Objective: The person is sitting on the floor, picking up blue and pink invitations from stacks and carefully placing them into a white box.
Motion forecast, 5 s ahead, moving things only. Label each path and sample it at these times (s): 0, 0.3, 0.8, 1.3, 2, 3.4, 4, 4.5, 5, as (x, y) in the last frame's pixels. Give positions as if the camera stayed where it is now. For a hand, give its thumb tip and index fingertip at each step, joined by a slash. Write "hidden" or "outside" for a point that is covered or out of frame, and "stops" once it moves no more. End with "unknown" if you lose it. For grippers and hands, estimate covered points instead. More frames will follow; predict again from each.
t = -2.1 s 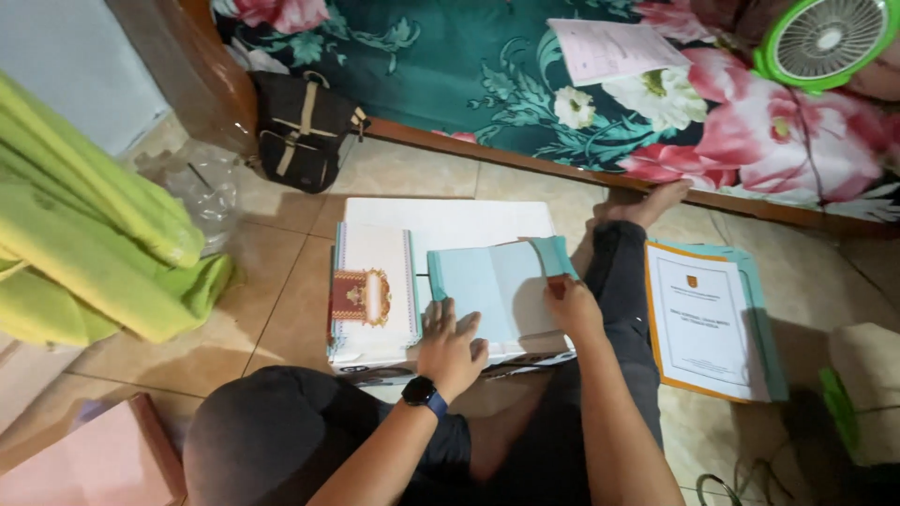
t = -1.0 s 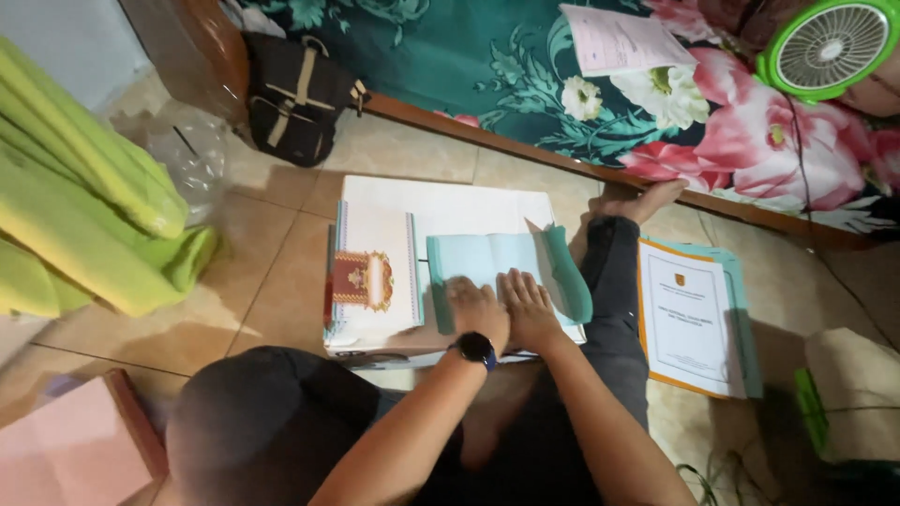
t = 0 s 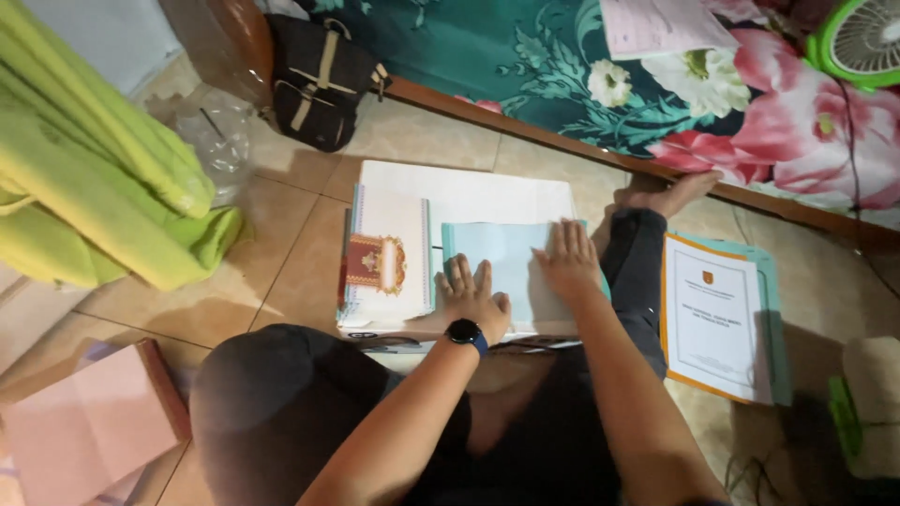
blue invitation with red and gold cover: (388, 256) (388, 256) (399, 248) (391, 239) (489, 253) (511, 270) stops
left hand: (504, 293)/(483, 263) (484, 314)/(473, 289) (382, 265)/(367, 269) (411, 265)/(386, 238) (492, 297)/(503, 272) (492, 318)/(483, 278) (498, 309)/(487, 274) (498, 304)/(487, 271) (499, 292)/(480, 298)
right hand: (535, 249)/(558, 224) (541, 302)/(569, 275) (421, 298)/(407, 279) (429, 275)/(414, 272) (539, 233)/(564, 233) (566, 279)/(565, 256) (516, 272)/(539, 241) (531, 252)/(555, 222) (507, 280)/(517, 259)

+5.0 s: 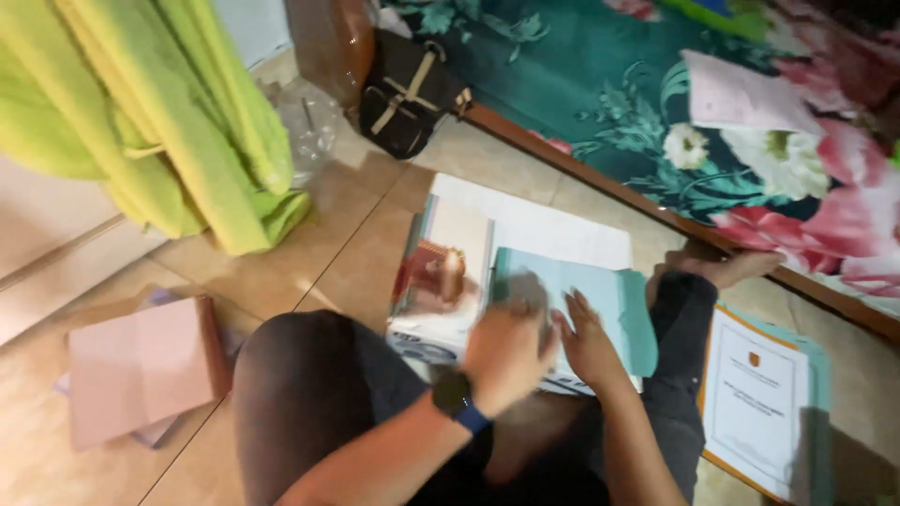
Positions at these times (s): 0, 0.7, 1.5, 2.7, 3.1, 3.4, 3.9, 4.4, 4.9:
blue invitation with red and gold cover: (444, 267) (442, 261) (565, 309) (553, 307) (556, 305) (561, 307) stops
left hand: (557, 325)/(536, 328) (476, 285)/(452, 261) (539, 353)/(545, 333) (544, 352)/(539, 307) (540, 347)/(538, 318) (538, 350)/(541, 324) (539, 348)/(538, 317) stops
right hand: (556, 317)/(566, 298) (482, 304)/(474, 299) (597, 325)/(641, 311) (641, 327)/(643, 314) (640, 327)/(642, 313) (544, 330)/(550, 303) (576, 300)/(601, 280) (571, 299)/(596, 279) (580, 300)/(600, 278)

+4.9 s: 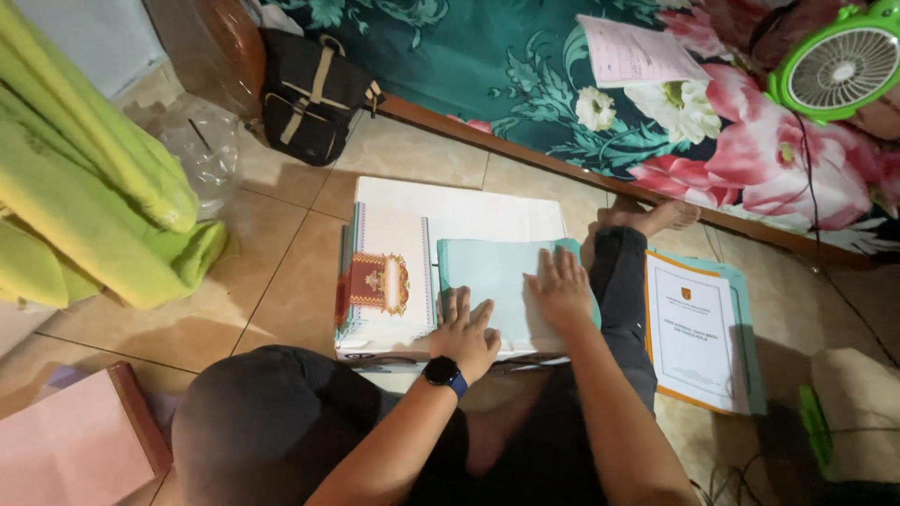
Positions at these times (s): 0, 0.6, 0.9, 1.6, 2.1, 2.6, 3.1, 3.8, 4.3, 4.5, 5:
blue invitation with red and gold cover: (388, 274) (388, 274) (388, 274) (388, 274) (388, 274) (388, 274) (388, 274) (388, 274) (389, 261) (393, 253) (444, 259)
left hand: (495, 333)/(489, 300) (494, 326)/(487, 295) (500, 328)/(487, 299) (497, 334)/(480, 305) (494, 336)/(480, 298) (495, 336)/(480, 297) (499, 334)/(479, 294) (493, 351)/(487, 317) (382, 283)/(356, 291) (408, 288)/(369, 277) (499, 335)/(507, 289)
right hand: (530, 276)/(547, 252) (496, 260)/(514, 237) (494, 287)/(499, 256) (488, 294)/(487, 267) (484, 277)/(487, 246) (499, 286)/(512, 257) (513, 306)/(553, 276) (500, 321)/(526, 273) (405, 337)/(401, 302) (407, 333)/(405, 298) (520, 267)/(512, 254)

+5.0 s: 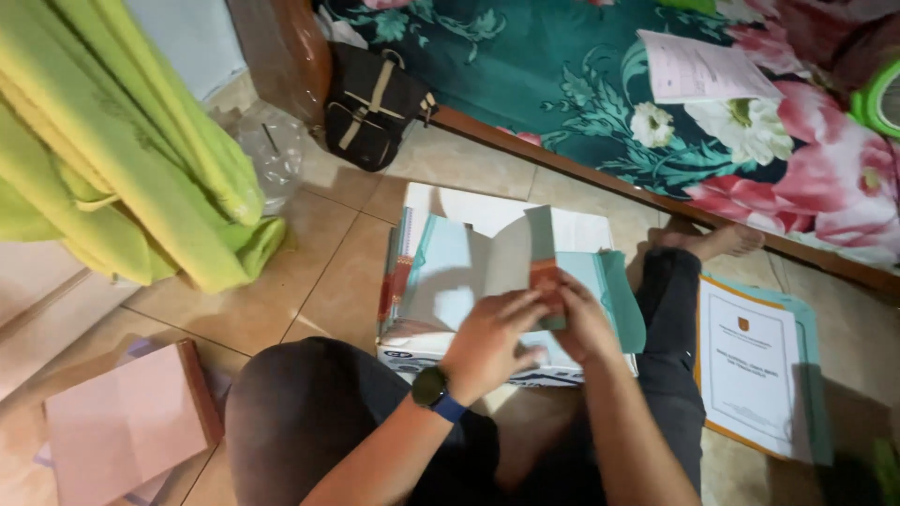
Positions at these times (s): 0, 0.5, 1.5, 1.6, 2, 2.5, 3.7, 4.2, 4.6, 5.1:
blue invitation with red and gold cover: (487, 273) (532, 291) (545, 303) (545, 302) (547, 300) (547, 303) (545, 299) (556, 306) stops
blue invitation with red and gold cover: hidden (428, 281) (428, 281) (428, 281) (428, 281) (428, 281) (428, 281) (440, 263) (444, 267) (457, 269)
left hand: (539, 352)/(549, 306) (554, 365)/(562, 346) (523, 348)/(515, 325) (521, 349)/(515, 327) (522, 350)/(522, 326) (520, 348)/(524, 316) (518, 347)/(517, 310) (455, 271)/(430, 255) (447, 291)/(412, 268) (512, 314)/(485, 302)
right hand: (562, 284)/(553, 270) (586, 314)/(599, 289) (632, 321)/(636, 304) (614, 311)/(615, 304) (526, 318)/(533, 296) (539, 317)/(548, 286) (560, 343)/(578, 311) (484, 318)/(489, 276) (446, 338)/(441, 315) (514, 275)/(507, 268)

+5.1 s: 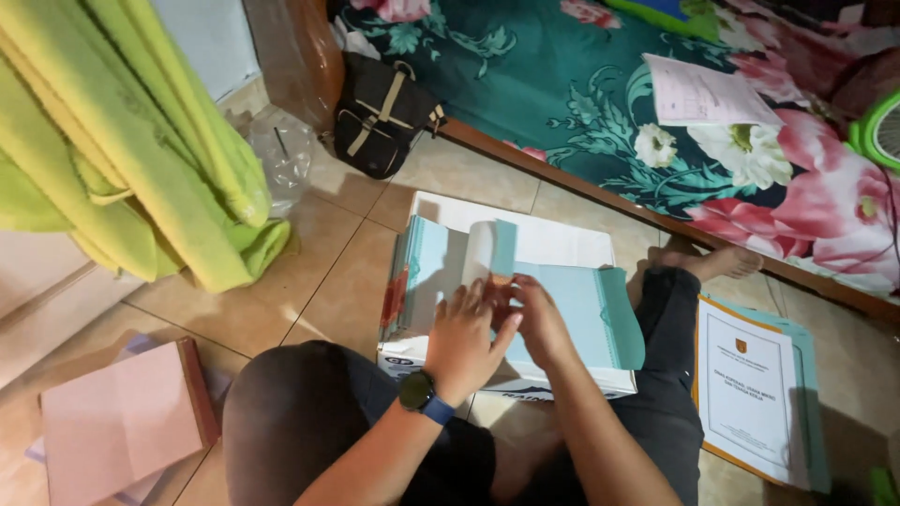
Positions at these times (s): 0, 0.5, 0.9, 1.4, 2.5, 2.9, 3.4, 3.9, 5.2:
blue invitation with red and gold cover: (463, 273) (529, 303) (550, 306) (548, 306) (553, 306) (551, 307) (548, 301) (553, 306) (554, 317)
left hand: (519, 318)/(492, 306) (554, 386)/(560, 356) (531, 349)/(534, 320) (520, 345)/(518, 316) (521, 355)/(531, 321) (524, 353)/(525, 320) (523, 345)/(519, 320) (529, 349)/(525, 315) (457, 301)/(424, 279)
right hand: (521, 280)/(513, 273) (539, 324)/(566, 309) (604, 321)/(626, 303) (634, 323)/(639, 306) (537, 303)/(544, 276) (546, 329)/(576, 295) (516, 285)/(533, 260) (544, 301)/(569, 274) (450, 338)/(452, 322)

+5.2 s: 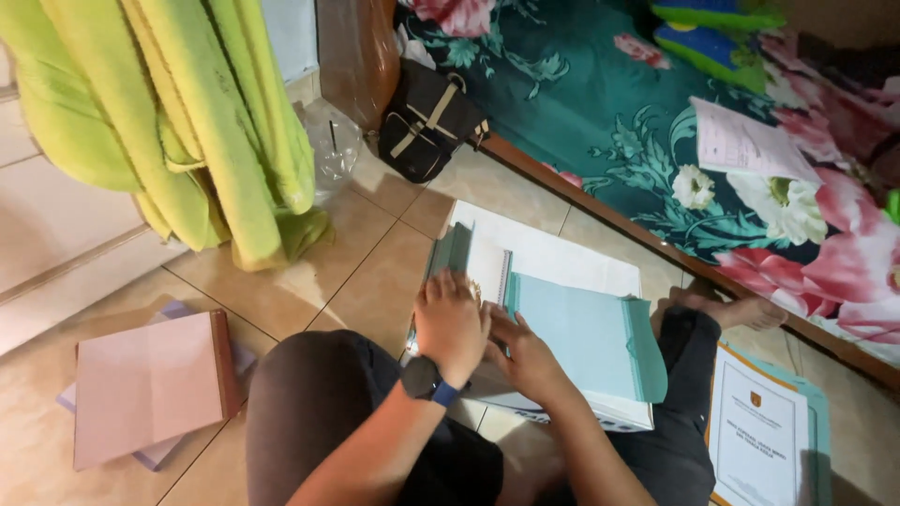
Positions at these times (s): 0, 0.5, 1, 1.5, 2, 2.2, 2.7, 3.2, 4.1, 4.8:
blue invitation with red and gold cover: (471, 278) (522, 291) (570, 323) (568, 323) (568, 326) (573, 326) (572, 327) (574, 326) (574, 326) (585, 333)
left hand: (489, 307)/(460, 282) (567, 368)/(569, 347) (551, 369)/(553, 336) (541, 366)/(540, 333) (538, 369)/(533, 334) (539, 371)/(534, 334) (537, 370)/(528, 330) (537, 373)/(527, 328) (537, 371)/(525, 331) (478, 295)/(453, 270)
right hand: (477, 342)/(479, 327) (573, 308)/(579, 302) (631, 337)/(644, 320) (590, 342)/(621, 326) (621, 346)/(617, 328) (582, 320)/(621, 315) (564, 295)/(595, 283) (555, 318)/(600, 305) (553, 300)/(600, 287) (486, 336)/(499, 292)

